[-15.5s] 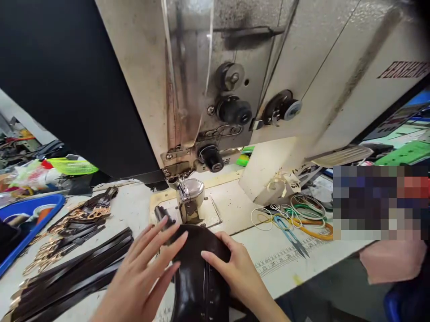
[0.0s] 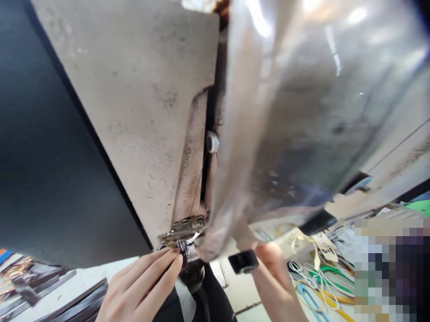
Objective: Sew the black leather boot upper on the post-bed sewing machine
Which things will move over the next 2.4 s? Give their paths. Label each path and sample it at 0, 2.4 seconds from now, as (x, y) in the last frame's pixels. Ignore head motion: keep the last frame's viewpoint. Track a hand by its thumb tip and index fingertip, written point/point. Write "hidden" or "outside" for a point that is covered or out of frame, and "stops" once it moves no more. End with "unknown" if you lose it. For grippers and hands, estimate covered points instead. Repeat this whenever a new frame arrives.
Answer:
black leather boot upper: (196, 298) (167, 281)
left hand: (158, 290)/(176, 264) (169, 306)/(177, 303)
right hand: (230, 238)/(221, 243) (191, 313)/(198, 300)

